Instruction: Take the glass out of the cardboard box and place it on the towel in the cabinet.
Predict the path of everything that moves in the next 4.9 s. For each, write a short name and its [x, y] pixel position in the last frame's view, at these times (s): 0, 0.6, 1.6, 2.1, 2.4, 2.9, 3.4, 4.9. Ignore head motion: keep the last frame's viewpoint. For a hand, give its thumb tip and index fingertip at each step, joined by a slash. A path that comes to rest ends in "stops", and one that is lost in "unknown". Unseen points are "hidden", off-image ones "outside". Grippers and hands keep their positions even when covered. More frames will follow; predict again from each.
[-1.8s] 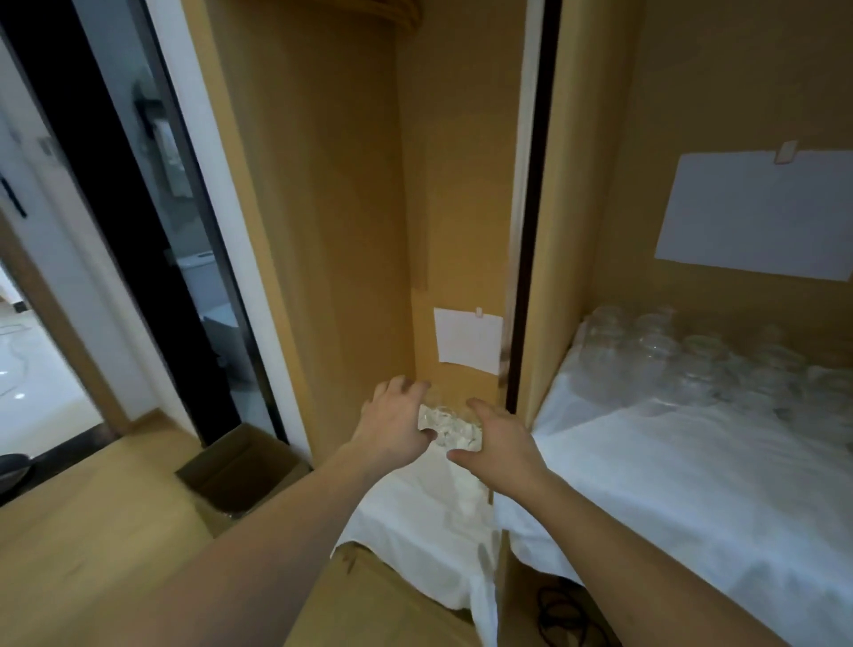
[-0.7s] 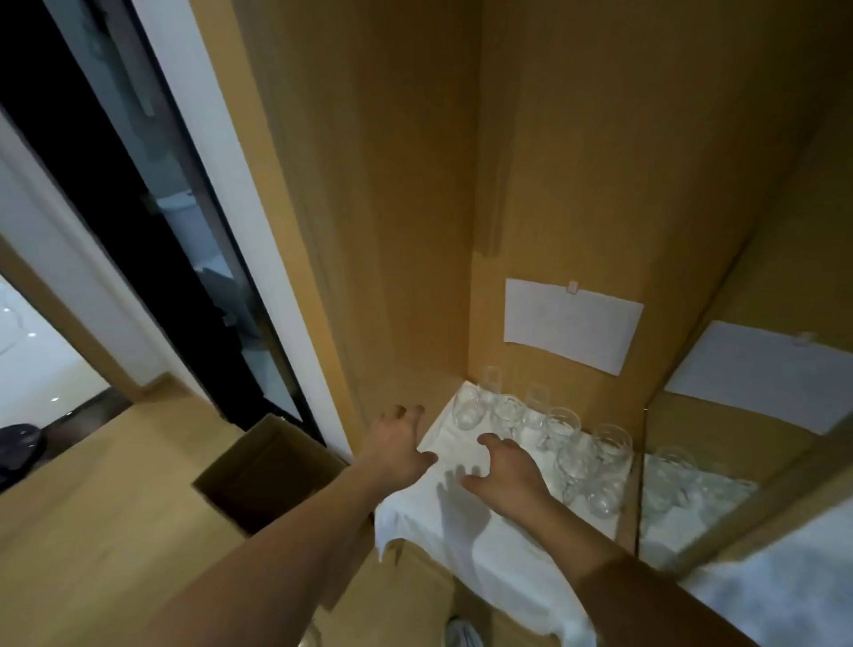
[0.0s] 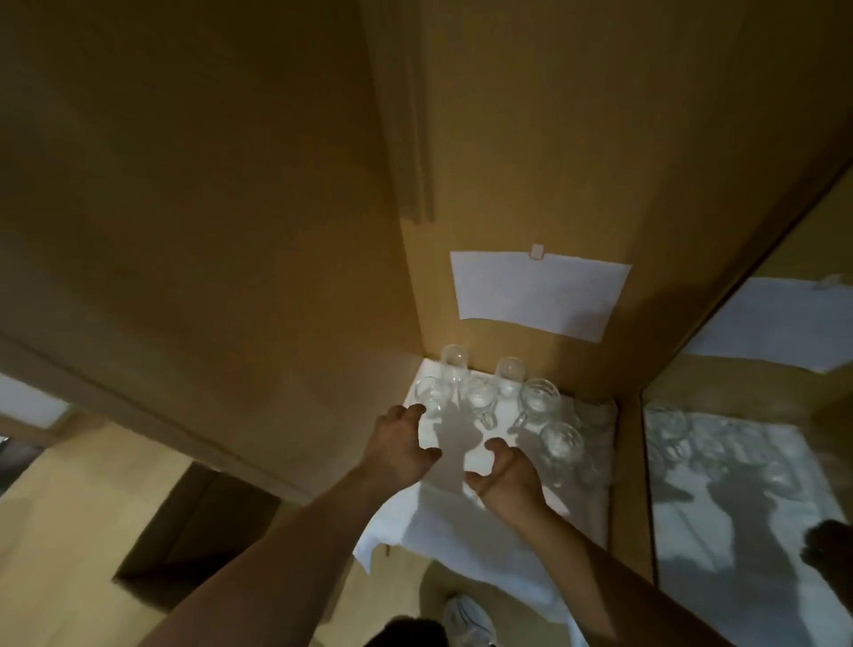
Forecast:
dimpled glass mug: [561, 446] [561, 446] [561, 446] [519, 453] [498, 412] [472, 285] [434, 204] outside
tall clear drinking glass: [597, 463] [597, 463] [605, 472] [579, 489] [561, 449] [555, 312] [561, 239] hidden
left hand: [441, 449]/[420, 405] [514, 466]/[504, 445] [557, 486]/[564, 483] [522, 466]/[520, 480] [496, 423]/[496, 444] [460, 284]/[463, 309] [414, 207]/[415, 237] unknown
right hand: [462, 471]/[484, 445] [552, 492]/[587, 498] [578, 460]/[624, 478] [553, 481]/[599, 489] [532, 450]/[570, 448] [525, 305]/[571, 294] [535, 193]/[588, 181] unknown

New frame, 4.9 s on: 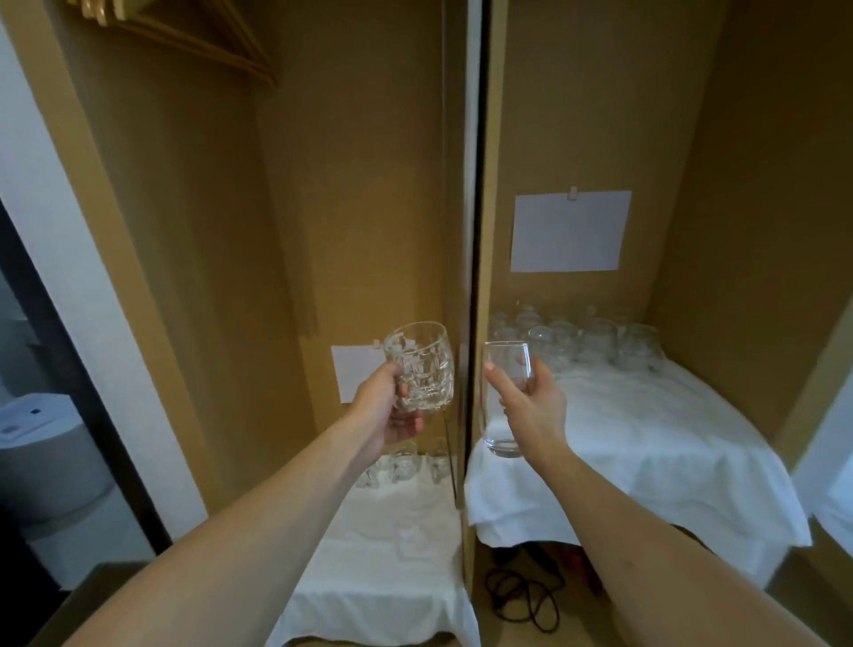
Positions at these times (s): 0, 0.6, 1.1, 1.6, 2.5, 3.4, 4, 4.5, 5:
dimpled glass mug: [420, 365] [533, 392] [572, 379] [583, 376] [586, 373] [584, 376] [583, 374] [588, 371] [579, 372]
tall clear drinking glass: [507, 398] [626, 427] [643, 400] [646, 392] [645, 397] [638, 383] stops
left hand: [400, 371]/[405, 395] [524, 392]/[534, 417] [564, 378]/[569, 394] [575, 385]/[582, 396] [577, 381]/[582, 402] [619, 396]/[577, 377] [609, 383]/[570, 349] [607, 365]/[584, 342] [591, 376]/[580, 342]
right hand: [488, 363]/[507, 373] [628, 387]/[641, 383] [636, 364]/[656, 363] [628, 370]/[662, 367] [619, 407]/[651, 386] [632, 390]/[652, 372] stops

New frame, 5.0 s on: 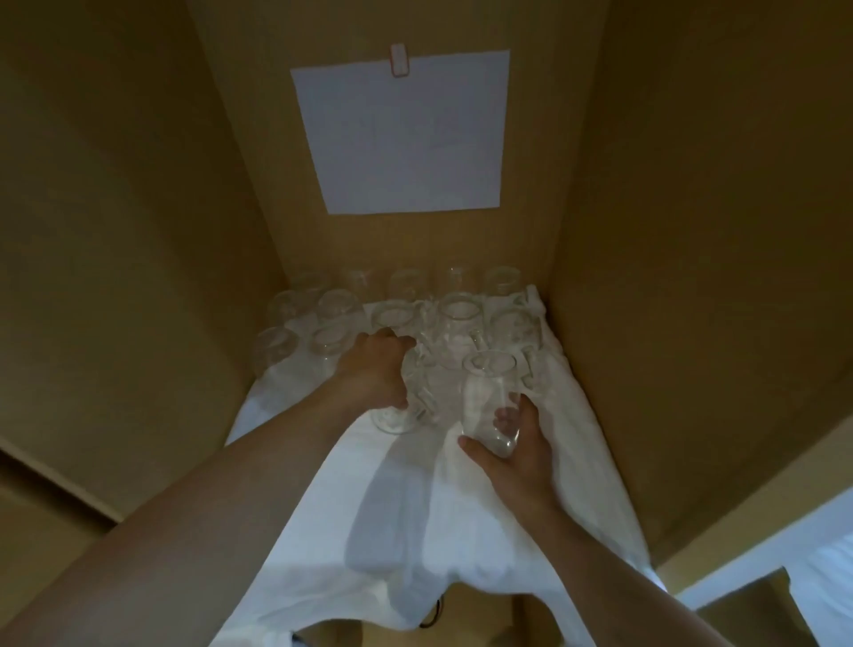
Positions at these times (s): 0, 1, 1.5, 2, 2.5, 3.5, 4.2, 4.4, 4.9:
dimpled glass mug: [399, 395] [394, 393] [392, 394] [386, 391] [379, 388] [379, 388] hidden hidden hidden
tall clear drinking glass: [489, 400] [459, 373] [458, 367] [453, 371] [453, 371] [453, 371] hidden hidden hidden
left hand: [405, 411]/[410, 343] [411, 395]/[410, 334] [407, 389]/[407, 345] [409, 409]/[406, 354] [396, 561]/[375, 451] outside outside outside outside
right hand: [458, 441]/[508, 396] [428, 378]/[445, 316] [428, 378]/[455, 302] [435, 433]/[458, 357] [418, 589]/[448, 475] outside outside outside outside/[11, 514]

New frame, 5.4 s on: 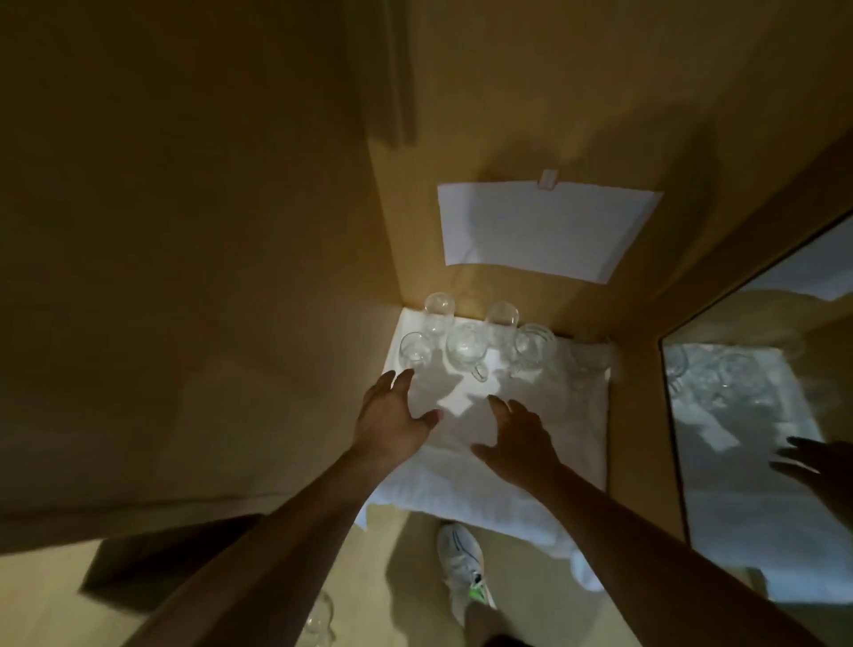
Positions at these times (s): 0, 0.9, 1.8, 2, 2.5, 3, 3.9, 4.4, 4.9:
tall clear drinking glass: [416, 352] [413, 356] [436, 333] [453, 304] [431, 307] hidden hidden hidden hidden
dimpled glass mug: [467, 347] [467, 347] [526, 347] [567, 318] [814, 351] hidden hidden hidden hidden
left hand: [444, 410]/[409, 371] [434, 374]/[409, 341] [460, 373]/[434, 320] [483, 349]/[445, 276] unknown
right hand: [470, 444]/[493, 394] [459, 384]/[472, 383] [523, 370]/[521, 395] [576, 354]/[573, 390] outside unknown

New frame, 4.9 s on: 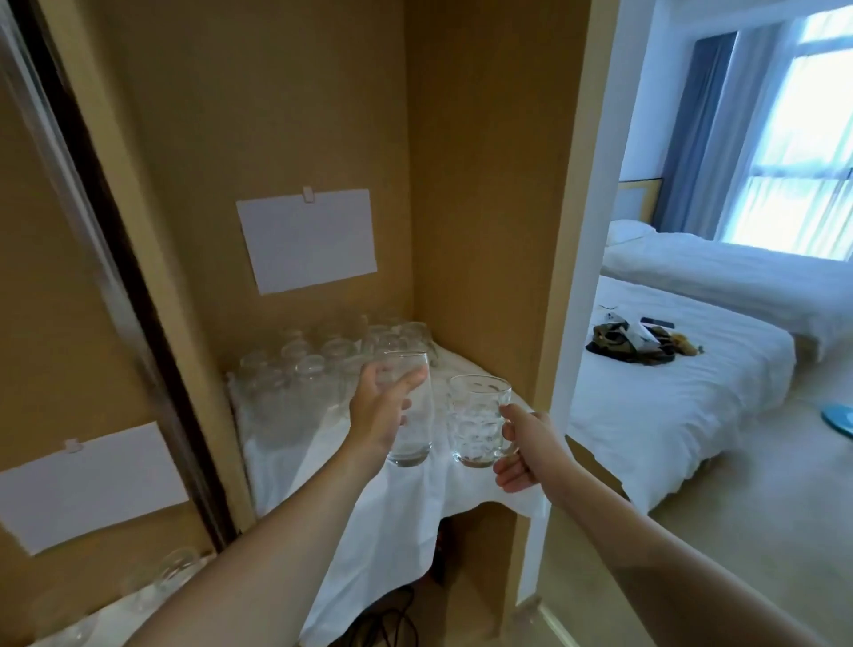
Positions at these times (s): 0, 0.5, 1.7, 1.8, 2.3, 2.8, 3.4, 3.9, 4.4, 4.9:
tall clear drinking glass: [404, 407] [403, 391] [409, 407] [409, 406] [406, 407] [400, 405] [404, 399] [355, 425] [294, 436] [296, 434]
dimpled glass mug: [478, 419] [456, 393] [454, 389] [455, 384] [448, 369] [427, 374] stops
left hand: [423, 363]/[398, 361] [423, 373]/[391, 361] [430, 396]/[393, 386] [431, 397]/[392, 386] [427, 395]/[390, 384] [422, 397]/[384, 387] [438, 408]/[392, 389] [393, 421]/[337, 411] [284, 440]/[283, 412] [288, 431]/[288, 396]
right hand: [499, 405]/[501, 435] [467, 392]/[466, 414] [454, 411]/[459, 385] [458, 402]/[462, 380] [456, 369]/[431, 347] [443, 398]/[413, 368] [440, 392]/[421, 367] [407, 432]/[389, 411] [368, 450]/[358, 431] [372, 460]/[358, 435]

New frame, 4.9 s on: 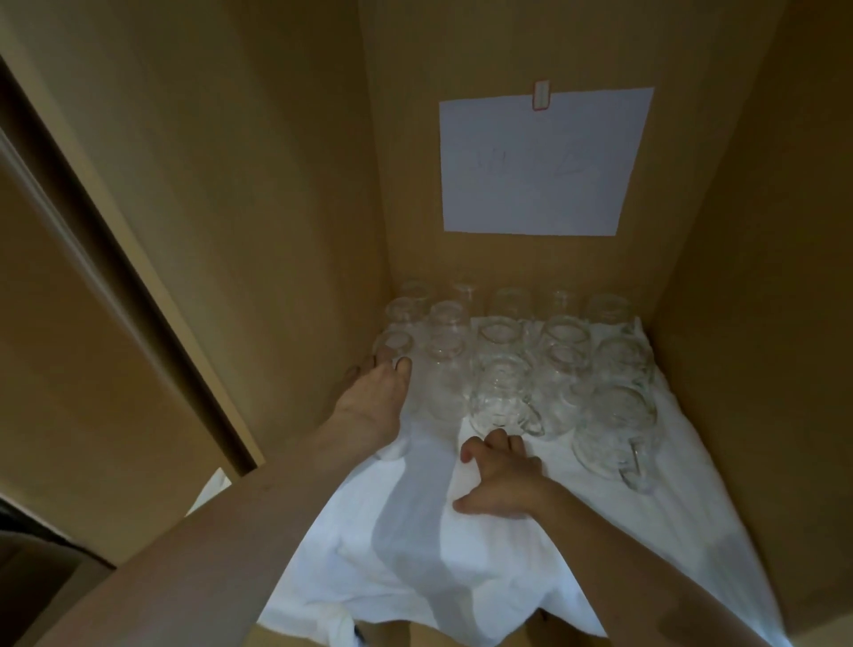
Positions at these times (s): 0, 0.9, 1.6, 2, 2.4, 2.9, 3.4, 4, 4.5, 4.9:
left hand: [375, 416]/[396, 373] [409, 533]/[382, 469] [156, 609]/[147, 534] [8, 642]/[20, 561] [18, 610]/[36, 544] [83, 472]/[88, 437] [177, 424]/[177, 406] [230, 438]/[226, 427] [271, 427]/[256, 412] [271, 425]/[259, 413]
right hand: [453, 504]/[463, 457] [461, 597]/[460, 510] outside/[232, 551] outside/[122, 564] [67, 628]/[128, 545] [129, 498]/[169, 462] [221, 473]/[248, 462] [271, 472]/[293, 474] [302, 454]/[311, 462] [313, 456]/[315, 460]

